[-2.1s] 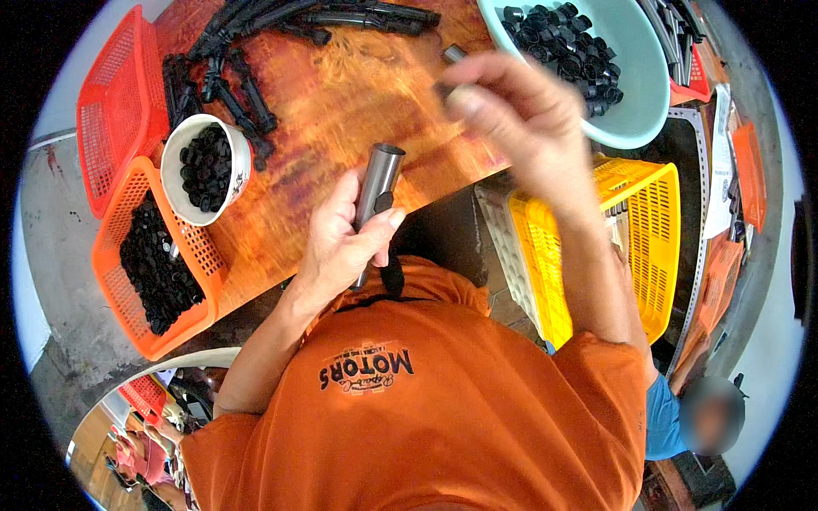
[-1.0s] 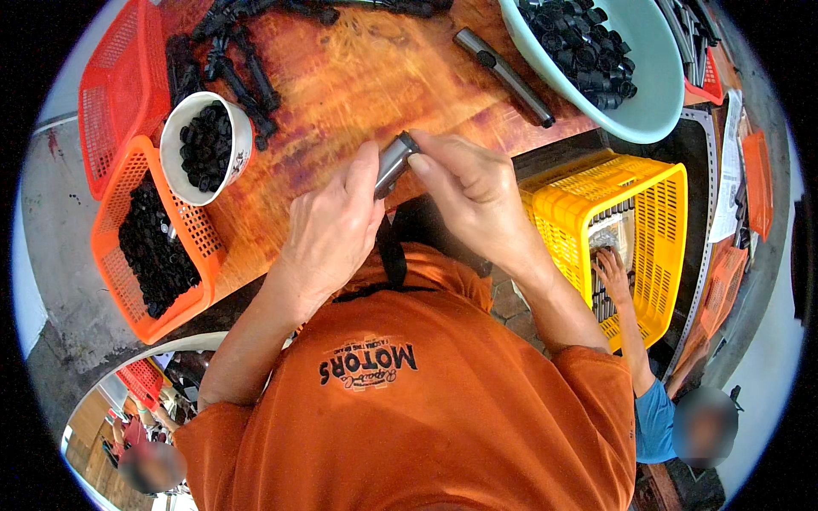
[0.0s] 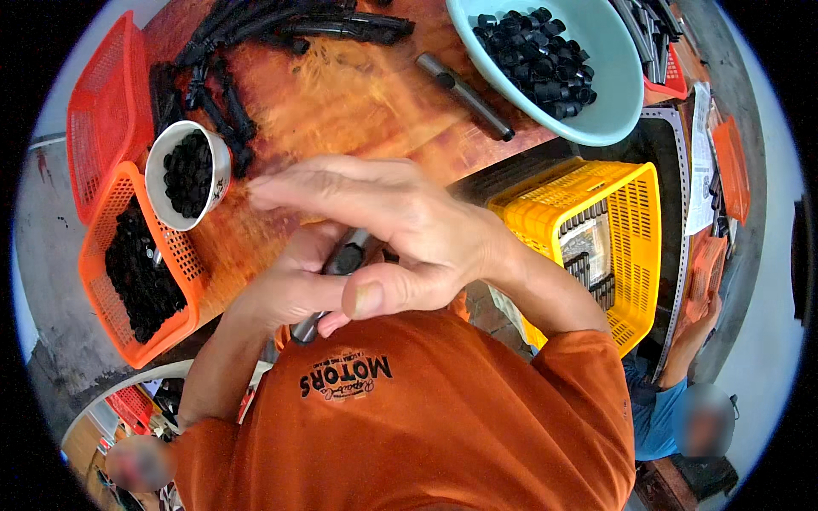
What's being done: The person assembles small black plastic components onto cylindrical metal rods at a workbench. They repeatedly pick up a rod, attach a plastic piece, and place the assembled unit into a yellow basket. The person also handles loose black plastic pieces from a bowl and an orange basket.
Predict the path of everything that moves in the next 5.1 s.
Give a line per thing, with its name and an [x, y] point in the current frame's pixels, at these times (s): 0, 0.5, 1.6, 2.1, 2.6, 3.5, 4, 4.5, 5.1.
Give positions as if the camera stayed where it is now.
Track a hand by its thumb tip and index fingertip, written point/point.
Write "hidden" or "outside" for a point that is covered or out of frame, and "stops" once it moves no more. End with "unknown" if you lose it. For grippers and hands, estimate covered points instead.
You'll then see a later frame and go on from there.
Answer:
grey metal rod with black button: [337, 268] [339, 269] [338, 245] [346, 235] [365, 270] [374, 232] [332, 252] [310, 206] [306, 188]
grey metal rod with black button: [465, 96] [465, 96] [465, 96] [465, 96] [465, 96] [465, 96] [465, 96] [465, 96] [412, 112]
black plastic end cap: hidden hidden hidden hidden hidden hidden hidden [327, 142] [301, 144]
left hand: [378, 281]/[390, 245] [370, 286]/[385, 267] [311, 222]/[350, 206] [314, 239]/[337, 208] [323, 294]/[372, 246] [344, 272]/[358, 226] [325, 288]/[331, 229] [309, 253]/[301, 197] [315, 232]/[300, 174]
right hand: [355, 320]/[268, 187] [369, 293]/[297, 138] [387, 207]/[375, 184] [397, 230]/[402, 205] [541, 363]/[318, 152] [396, 107]/[345, 116] [344, 192]/[281, 93] [423, 122]/[440, 71] [415, 133]/[440, 121]

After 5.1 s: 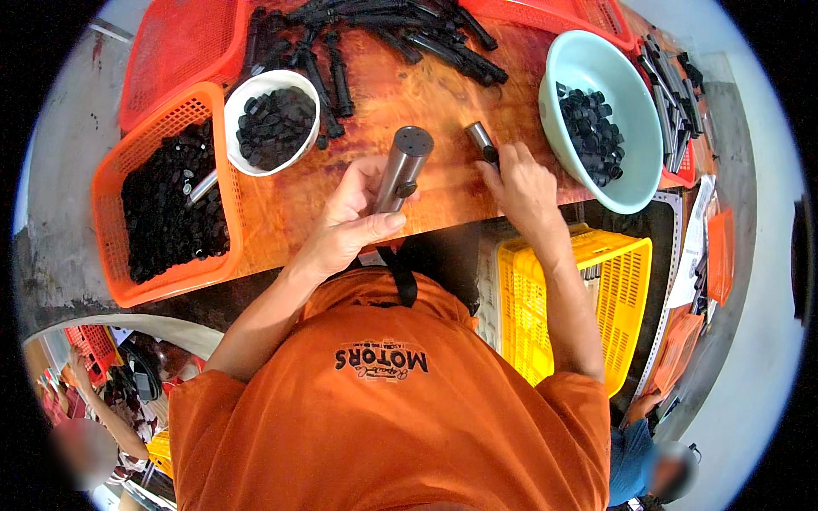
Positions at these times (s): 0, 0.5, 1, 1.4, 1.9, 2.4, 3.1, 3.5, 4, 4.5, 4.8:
grey metal rod with black button: [399, 179] [405, 171] [580, 247] [606, 315] [588, 333] [549, 321] [526, 302] stops
grey metal rod with black button: [487, 148] [452, 173] [617, 280] [615, 323] [596, 340] [558, 326] [530, 313] [538, 314] [532, 317] [539, 310] [538, 312]
black plastic end cap: [413, 141] [403, 133] [605, 227] hidden hidden hidden hidden hidden hidden hidden hidden
left hand: [402, 218]/[397, 165] [428, 224]/[425, 159] [484, 256]/[485, 187] [408, 187]/[409, 164] [402, 184]/[399, 168] [394, 181]/[393, 168] [391, 174]/[389, 166] stops
right hand: [483, 166]/[505, 162] [420, 204]/[449, 163] [572, 276]/[595, 247] [611, 310]/[615, 308] [593, 328]/[593, 329] [555, 316]/[551, 318] [526, 310]/[521, 321] [530, 314]/[527, 327] [525, 322]/[526, 333] [528, 301]/[525, 322] [526, 306]/[521, 319]

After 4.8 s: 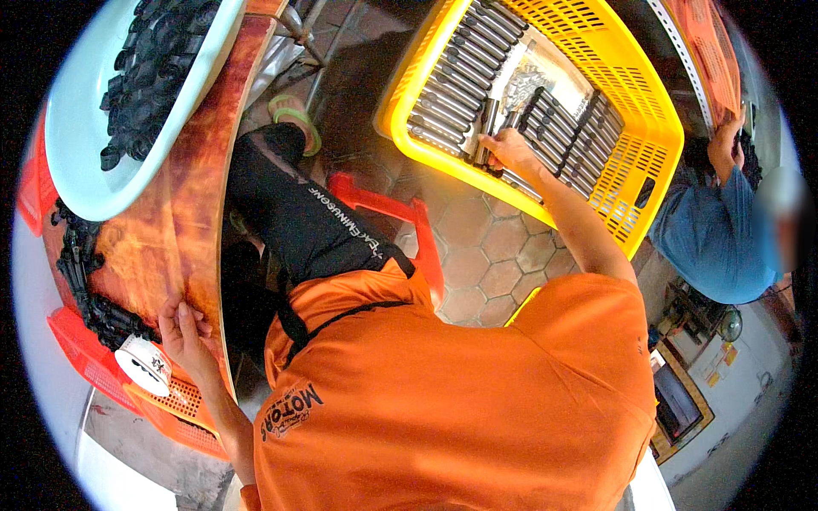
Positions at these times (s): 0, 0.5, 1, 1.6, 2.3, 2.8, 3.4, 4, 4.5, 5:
left hand: [180, 306]/[180, 297] [179, 304]/[180, 297] [183, 307]/[183, 299] [205, 315]/[200, 303] [199, 326]/[189, 310] [202, 320]/[197, 308] [204, 318]/[199, 306] [197, 319]/[187, 303] [134, 295]/[136, 267] [55, 164]/[75, 135]
right hand: [481, 137]/[492, 154] [486, 144]/[497, 158] [484, 146]/[492, 150] [537, 54]/[532, 67] unknown

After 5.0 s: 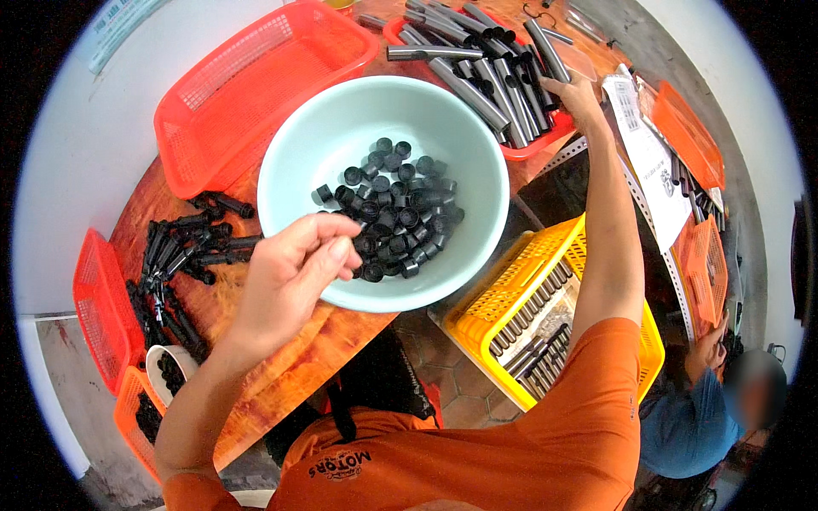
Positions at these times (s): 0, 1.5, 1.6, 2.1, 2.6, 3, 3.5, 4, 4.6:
bunch of grey metal tubes: [547, 52] [337, 79] [312, 89] [305, 106] [315, 93] [357, 72] [401, 45] [422, 44] [437, 39]
single grey metal tube: hidden hidden hidden hidden [358, 85] [400, 98] [433, 66] [447, 64] hidden
left hand: [342, 242]/[355, 235] [359, 60]/[361, 70] [333, 72]/[334, 79] [323, 90]/[324, 95] [311, 63]/[339, 75] [358, 39]/[377, 53] [420, 19]/[417, 28] [426, 11]/[432, 21] [444, 11]/[450, 17]
right hand: [541, 81]/[540, 71] [408, 49]/[416, 51] [409, 37]/[410, 33] [367, 65]/[385, 58] [376, 69]/[392, 60] [459, 42]/[467, 27] [465, 15]/[468, 11] [466, 24]/[471, 29] [451, 14]/[446, 10]

